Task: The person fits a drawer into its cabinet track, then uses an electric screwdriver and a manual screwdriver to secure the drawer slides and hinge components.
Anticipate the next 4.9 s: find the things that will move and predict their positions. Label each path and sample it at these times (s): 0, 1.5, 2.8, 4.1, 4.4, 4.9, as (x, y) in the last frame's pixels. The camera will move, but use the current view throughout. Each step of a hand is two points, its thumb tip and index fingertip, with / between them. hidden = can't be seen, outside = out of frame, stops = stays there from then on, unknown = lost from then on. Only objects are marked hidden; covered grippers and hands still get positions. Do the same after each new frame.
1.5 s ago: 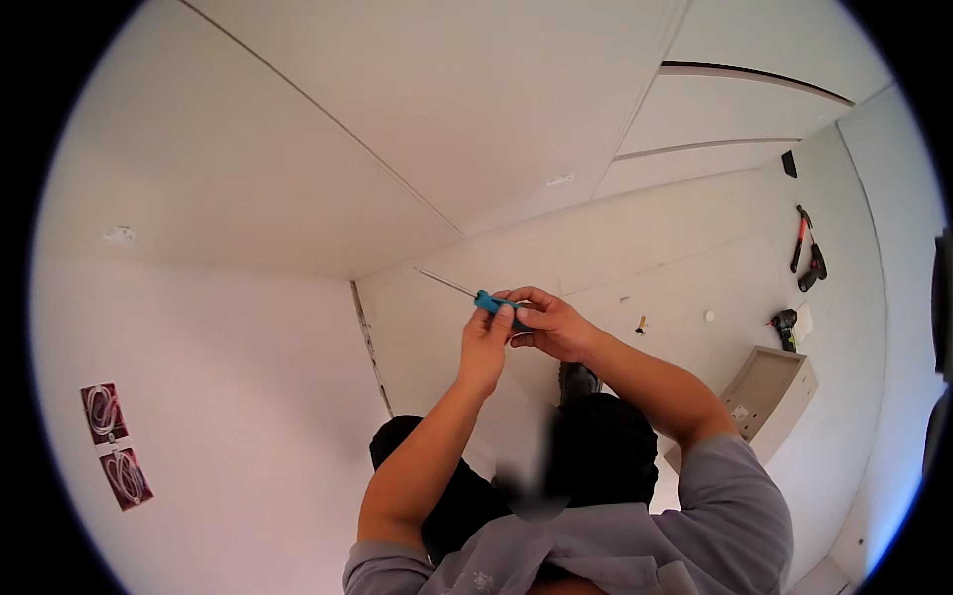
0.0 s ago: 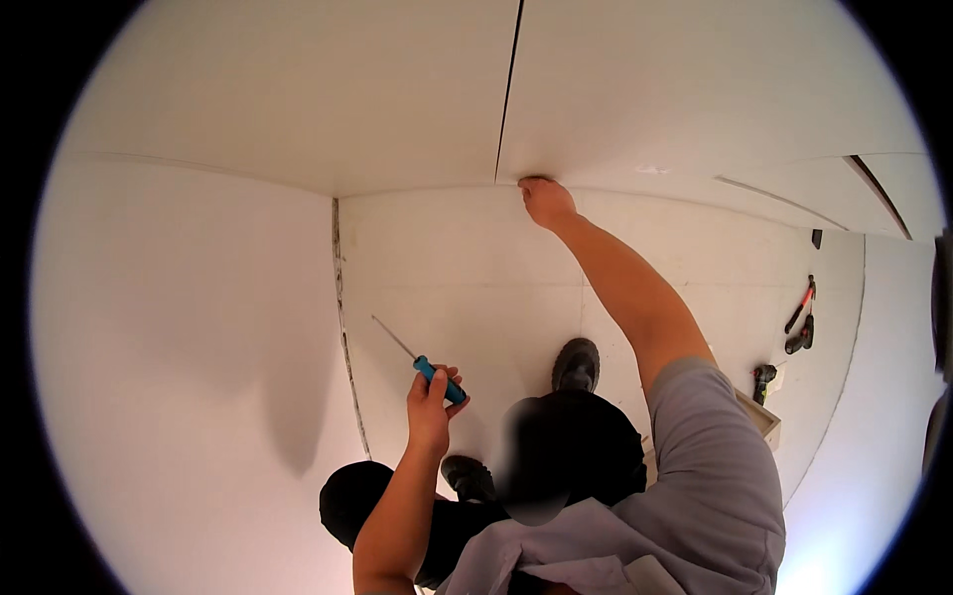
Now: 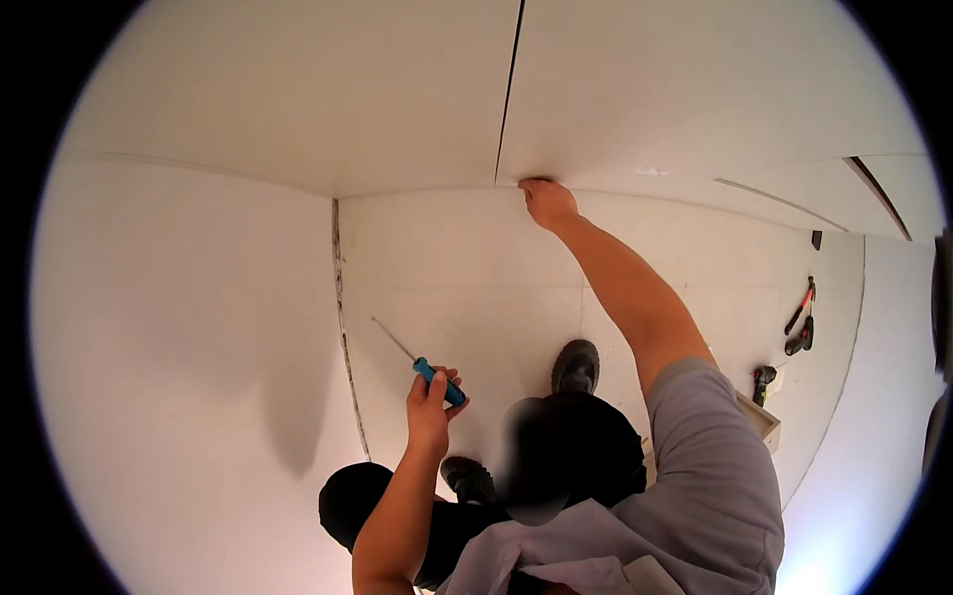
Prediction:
right hand: (523, 189)/(520, 186) (472, 194)/(471, 185) (474, 196)/(470, 188) (639, 418)/(630, 364) (670, 420)/(662, 356) unknown

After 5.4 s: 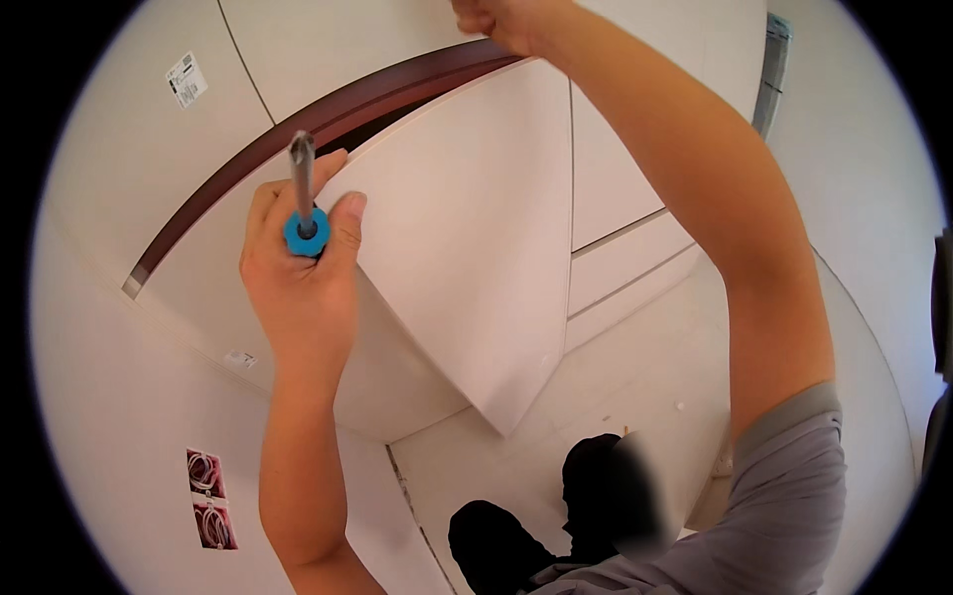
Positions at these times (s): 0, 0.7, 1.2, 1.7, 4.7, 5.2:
blue-handled screwdriver: (307, 226) (292, 216) (311, 186) (315, 146) (179, 142) (174, 148)
white hinged cabinet door: (469, 245) (467, 234) (471, 238) (462, 230) (379, 285) (374, 295)
left hand: (359, 199)/(344, 164) (353, 192)/(338, 164) (324, 167)/(314, 133) (308, 156)/(306, 122) (213, 157)/(180, 159) unknown
right hand: outside (460, 9)/(490, 23) (490, 120)/(529, 159) (486, 157)/(522, 188) (518, 398)/(516, 392) (534, 358)/(546, 346)

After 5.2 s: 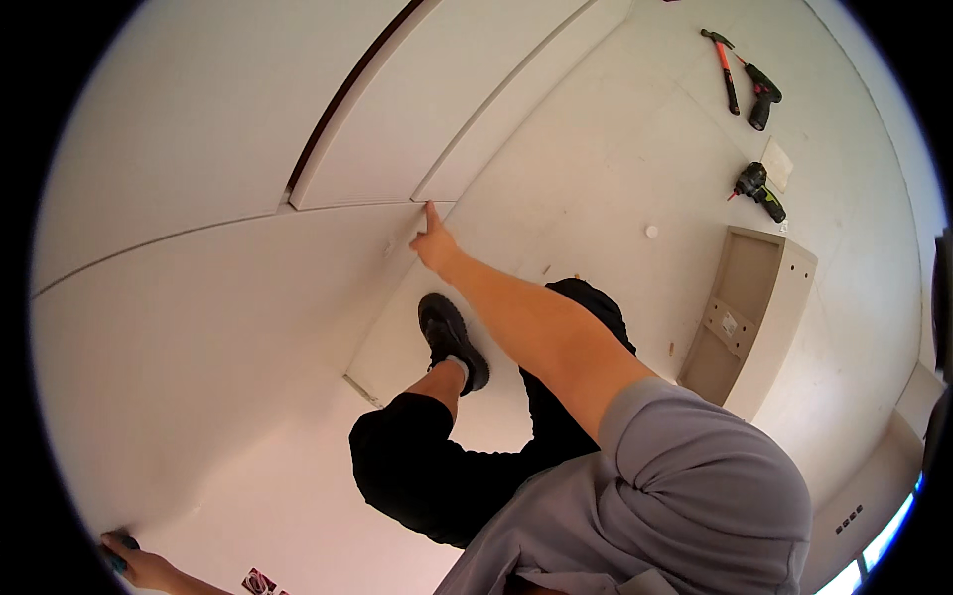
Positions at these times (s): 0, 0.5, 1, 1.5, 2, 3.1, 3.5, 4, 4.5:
blue-handled screwdriver: hidden hidden hidden hidden outside (389, 261) (404, 237) stops
white hinged cabinet door: (207, 335) (212, 347) (144, 307) (114, 358) (142, 370) (696, 130) (677, 162) stops
right hand: (416, 236)/(432, 200) (402, 249)/(423, 209) (404, 246)/(416, 204) (399, 259)/(411, 209) (416, 267)/(420, 216) (582, 320)/(589, 297) (569, 300)/(580, 284) stops

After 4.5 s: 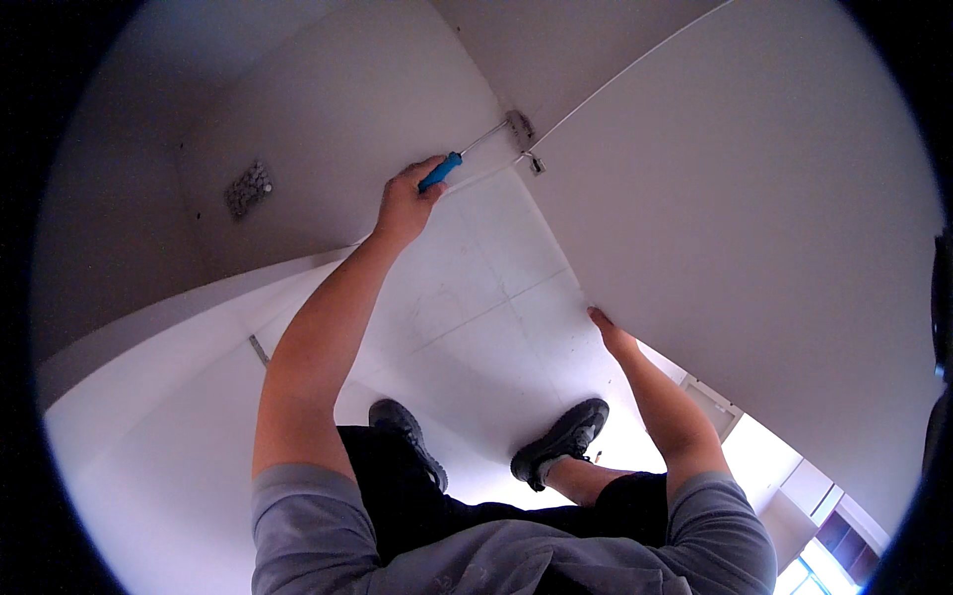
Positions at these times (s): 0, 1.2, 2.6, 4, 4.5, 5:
blue-handled screwdriver: (456, 158) (449, 147) (448, 141) (485, 310) (327, 337) (415, 326)
white hinged cabinet door: (730, 223) (720, 230) (717, 225) (800, 309) hidden hidden
left hand: (442, 185)/(441, 157) (427, 150)/(424, 161) (430, 149)/(422, 149) (462, 329)/(444, 301) (344, 353)/(336, 351) (418, 355)/(403, 333)
right hand: (590, 311)/(597, 301) (585, 312)/(592, 301) (586, 310)/(591, 297) (578, 349)/(578, 331) (423, 308)/(430, 294) (441, 356)/(428, 308)

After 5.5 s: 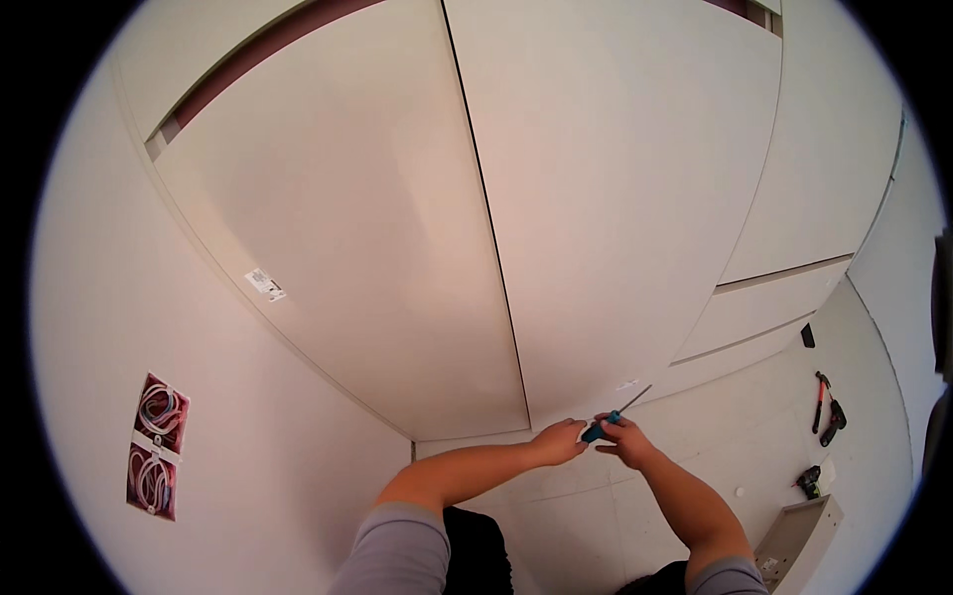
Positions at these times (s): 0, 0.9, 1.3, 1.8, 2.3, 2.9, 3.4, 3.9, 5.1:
blue-handled screwdriver: (614, 416) (654, 441) (652, 445) (634, 451) (653, 459) (643, 471) (666, 462) (669, 466) (717, 517)
left hand: (584, 444)/(584, 428) (564, 317)/(579, 273) (508, 250)/(506, 179) (516, 270)/(541, 218) (495, 421)/(519, 411) (514, 427)/(533, 420) (621, 393)/(641, 387) (613, 396)/(632, 391) (663, 397)/(670, 374)
right hand: (603, 423)/(597, 419) (644, 448)/(651, 450) (643, 454)/(653, 457) (636, 462)/(644, 464) (644, 470)/(653, 473) (646, 484)/(650, 487) (671, 477)/(666, 478) (671, 480)/(671, 483) (709, 523)/(712, 528)

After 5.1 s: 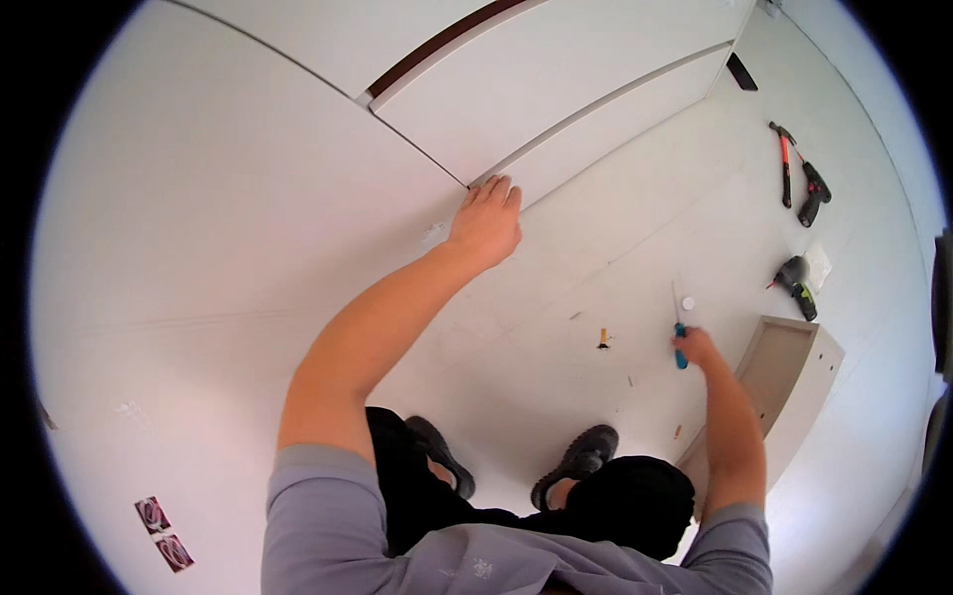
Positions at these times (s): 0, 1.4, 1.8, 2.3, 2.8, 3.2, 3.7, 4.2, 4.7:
blue-handled screwdriver: (679, 329) (670, 345) (665, 345) (668, 346) (706, 319) (712, 325) (790, 243) (746, 221) (733, 232)
left hand: (508, 226)/(507, 192) (544, 181)/(560, 145) (487, 62)/(510, 19) (481, 59)/(490, 20) (459, 65)/(476, 23) (458, 69)/(473, 31) (482, 82)/(491, 38) (441, 104)/(428, 62) (457, 113)/(419, 71)
right hand: (669, 340)/(677, 342) (660, 354)/(672, 356) (654, 354)/(666, 358) (659, 353)/(669, 359) (697, 326)/(704, 335) (706, 329)/(715, 335) (784, 260)/(790, 268) (747, 233)/(750, 237) (728, 238)/(738, 244)

